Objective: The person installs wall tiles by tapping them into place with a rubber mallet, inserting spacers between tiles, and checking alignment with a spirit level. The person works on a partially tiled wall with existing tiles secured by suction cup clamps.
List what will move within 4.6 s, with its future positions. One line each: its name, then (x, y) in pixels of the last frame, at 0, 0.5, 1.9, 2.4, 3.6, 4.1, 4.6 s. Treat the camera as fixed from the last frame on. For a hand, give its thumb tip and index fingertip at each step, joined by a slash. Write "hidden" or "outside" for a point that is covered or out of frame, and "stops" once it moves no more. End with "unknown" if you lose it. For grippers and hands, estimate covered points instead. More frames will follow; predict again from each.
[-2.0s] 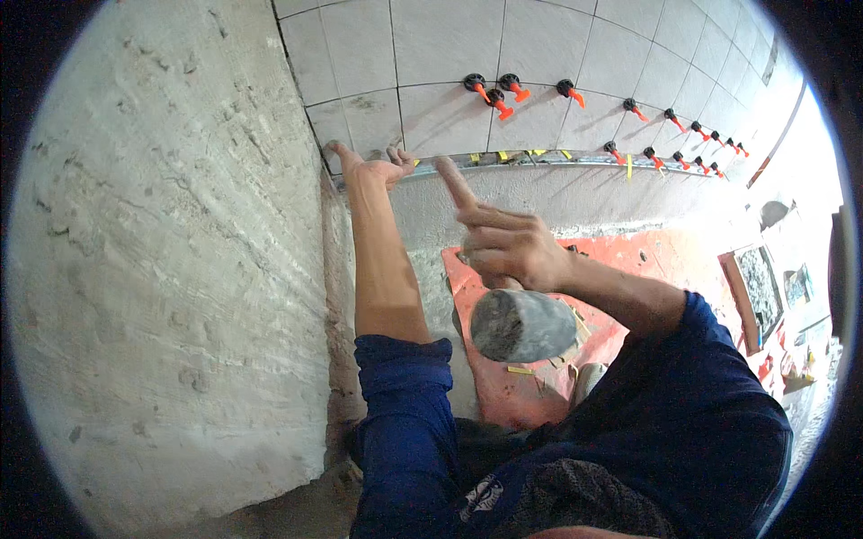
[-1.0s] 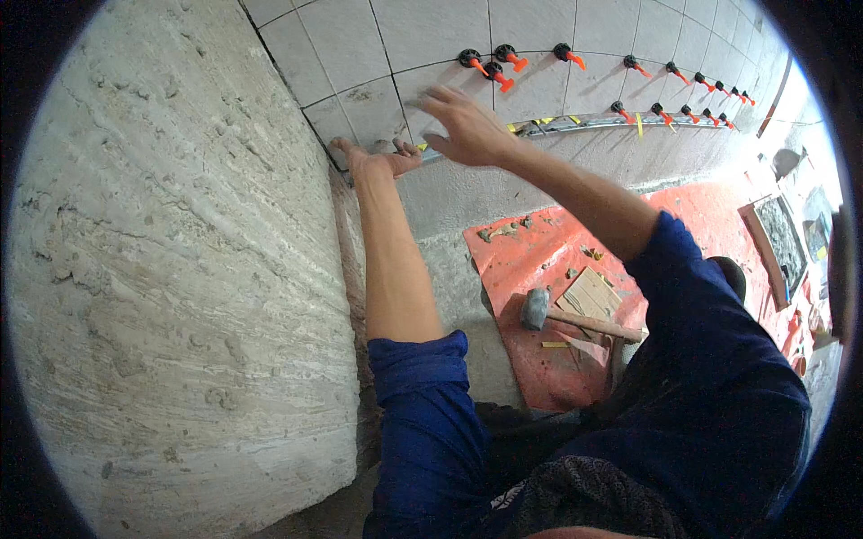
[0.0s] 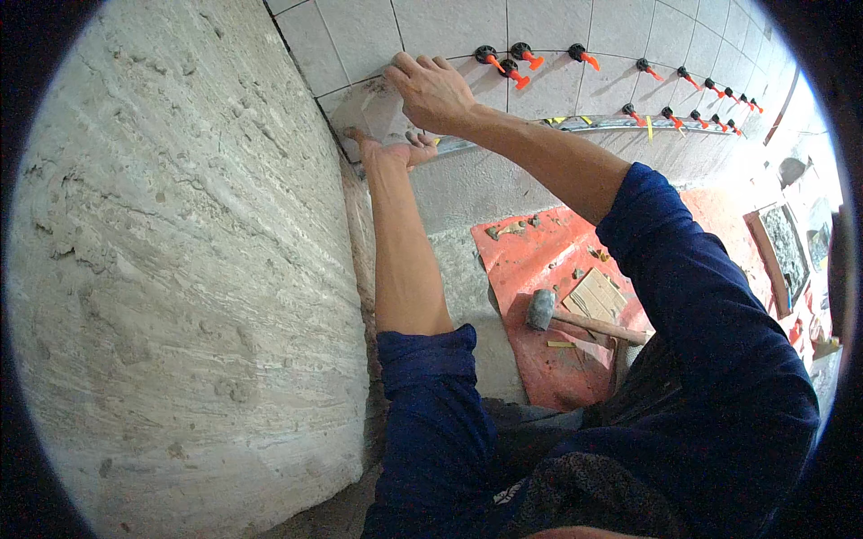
left hand: (346, 114)/(391, 123) (345, 131)/(395, 151) (344, 128)/(397, 153) (349, 123)/(400, 144) (349, 125)/(393, 128) (346, 123)/(387, 144) (335, 125)/(366, 148)
right hand: (408, 95)/(388, 75) (419, 139)/(403, 103) (422, 134)/(411, 95) (426, 133)/(415, 94) (391, 125)/(352, 93) (472, 119)/(445, 101) (578, 278)/(571, 273)

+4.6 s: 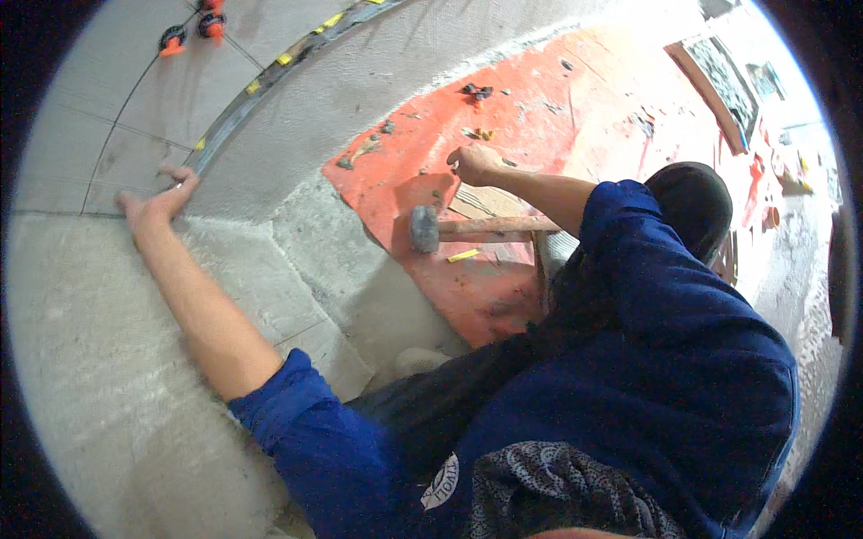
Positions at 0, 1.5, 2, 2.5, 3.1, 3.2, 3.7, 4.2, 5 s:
small yellow tile spacer: hidden hidden hidden (563, 206) (563, 206) (563, 206) (502, 148) (364, 54) hidden
left hand: (124, 192)/(166, 179) (155, 217)/(173, 199) (234, 171)/(248, 173) (273, 157)/(282, 164) (162, 212)/(173, 214) (150, 216)/(162, 216) (150, 199)/(163, 186) (155, 193)/(169, 174) (148, 194)/(163, 175)
right hand: (463, 170)/(454, 166) (485, 123)/(478, 109) (723, 152)/(725, 149) (672, 351)/(672, 349) (587, 234)/(584, 222) (573, 228)/(569, 214) (566, 174)/(566, 173) (363, 48)/(368, 43) (513, 157)/(517, 155)

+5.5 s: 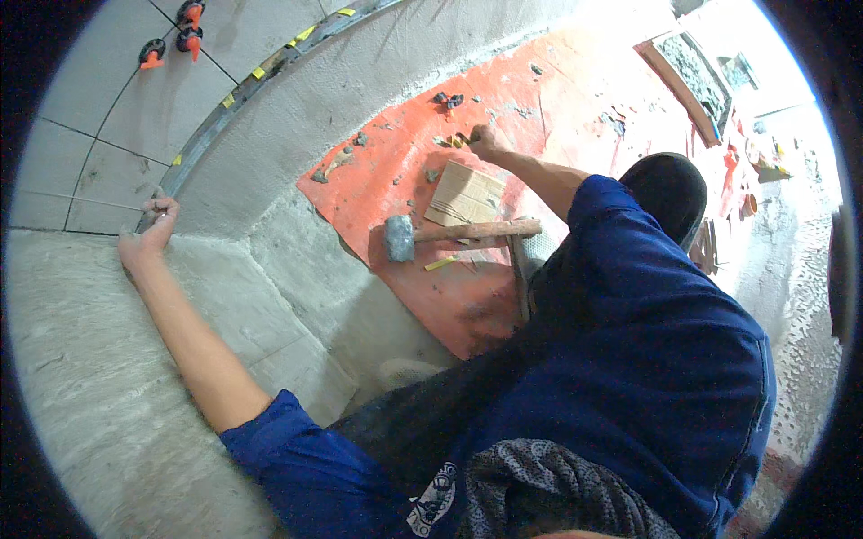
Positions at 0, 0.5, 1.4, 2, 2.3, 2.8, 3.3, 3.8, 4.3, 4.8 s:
small yellow tile spacer: hidden hidden hidden (278, 209) (271, 205) (234, 192) (192, 172) (179, 175) (179, 168) (180, 168)
right hand: (460, 146)/(468, 143) (361, 163)/(353, 158) (366, 260)/(368, 255) (278, 213)/(289, 211) (272, 195)/(277, 198) (241, 185)/(243, 187) (195, 172)/(203, 173) (183, 177)/(192, 177) (181, 169)/(187, 169) (181, 166)/(186, 166)

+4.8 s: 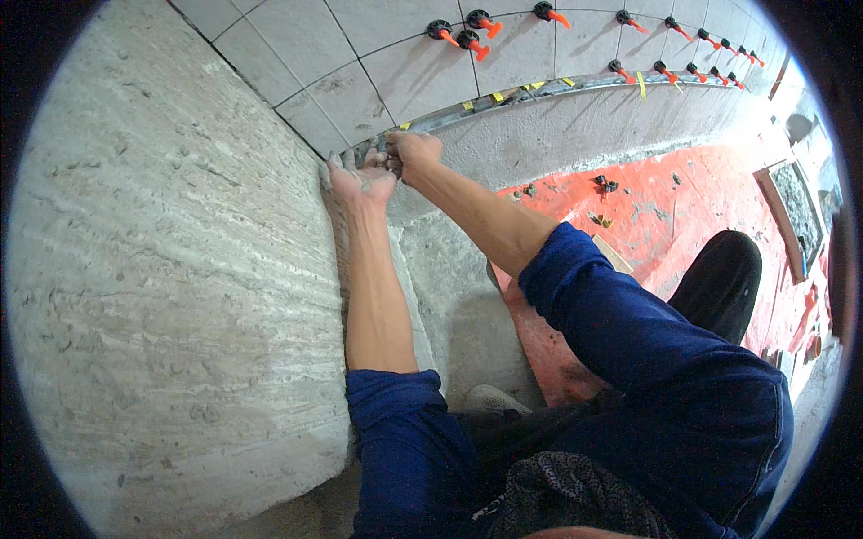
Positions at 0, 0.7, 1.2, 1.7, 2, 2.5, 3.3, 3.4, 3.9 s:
right hand: (390, 135)/(394, 137) (387, 136)/(390, 138) (388, 136)/(397, 137) (388, 136)/(395, 135) (398, 140)/(401, 143) (346, 67)/(350, 58) (325, 84)/(326, 79) (323, 80)/(324, 75) (500, 152)/(515, 158)

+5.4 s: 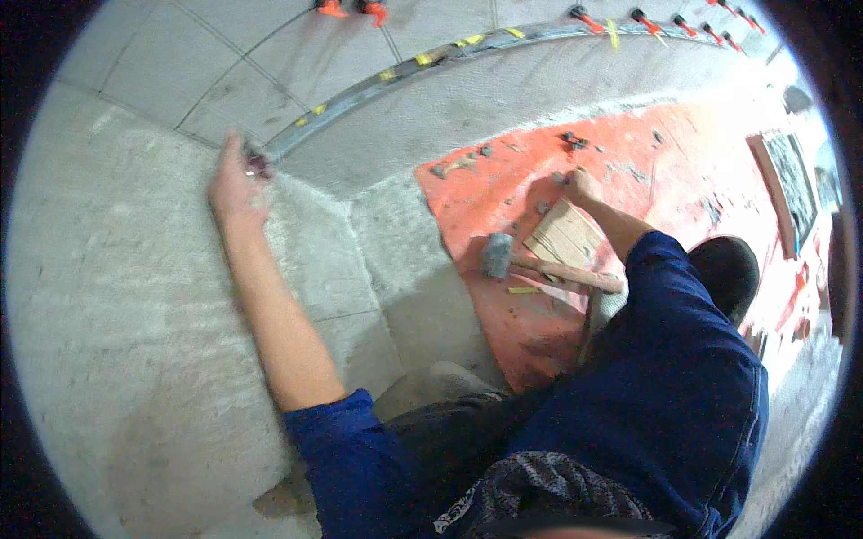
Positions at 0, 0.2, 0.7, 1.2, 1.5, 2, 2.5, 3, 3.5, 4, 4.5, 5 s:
small yellow tile spacer: hidden (549, 147) (356, 152) (319, 149) (274, 146) (278, 140) (279, 139) (271, 145) (269, 145) (265, 146) stops
left hand: (231, 137)/(248, 143) (296, 146)/(306, 161) (345, 141)/(359, 147) (314, 148)/(318, 149) (287, 144)/(290, 147) (283, 144)/(286, 146) (288, 142)/(285, 153) (291, 150)/(283, 156) (272, 148)/(282, 155) (298, 140)/(278, 144) (294, 152)/(268, 153) (262, 149)/(271, 150)
right hand: (558, 182)/(565, 183) (537, 150)/(544, 153) (358, 150)/(361, 151) (323, 150)/(322, 145) (294, 136)/(296, 127) (233, 114)/(215, 128) (236, 112)/(225, 107) (230, 112)/(221, 104) (230, 113)/(196, 109) (232, 113)/(224, 108) (219, 121)/(195, 128) (426, 135)/(416, 127)

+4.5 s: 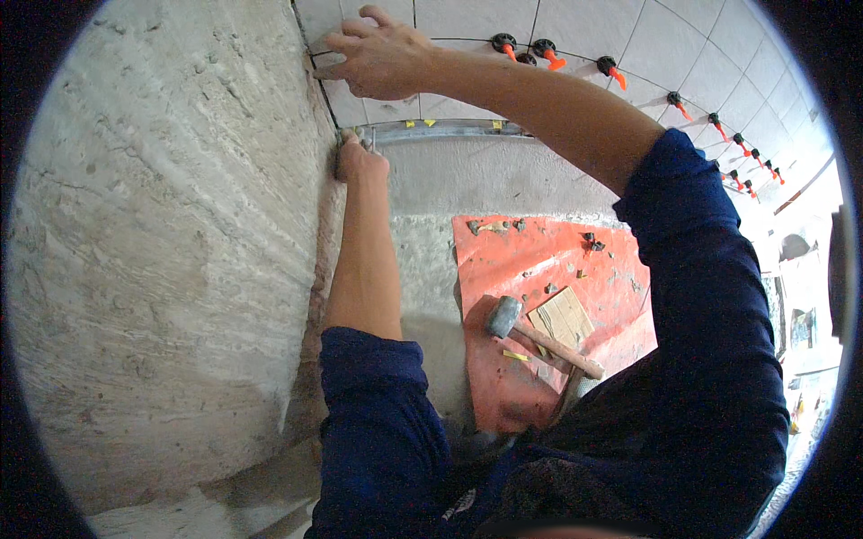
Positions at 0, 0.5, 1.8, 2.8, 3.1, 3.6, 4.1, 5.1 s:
small yellow tile spacer: (347, 132) (338, 135) (301, 149) hidden hidden (348, 131) stops
left hand: (367, 149)/(341, 138) (339, 132)/(342, 137) (300, 147)/(312, 149) (353, 127)/(345, 134) (377, 114)/(357, 113) (389, 132)/(389, 128) (378, 124)/(386, 124) (381, 118)/(388, 119)
right hand: (354, 78)/(328, 69) (504, 188)/(495, 179) (468, 278)/(471, 281) (517, 296)/(525, 297) (516, 309)/(523, 310) (515, 282)/(517, 283) (491, 222)/(484, 207) (522, 344)/(526, 322)

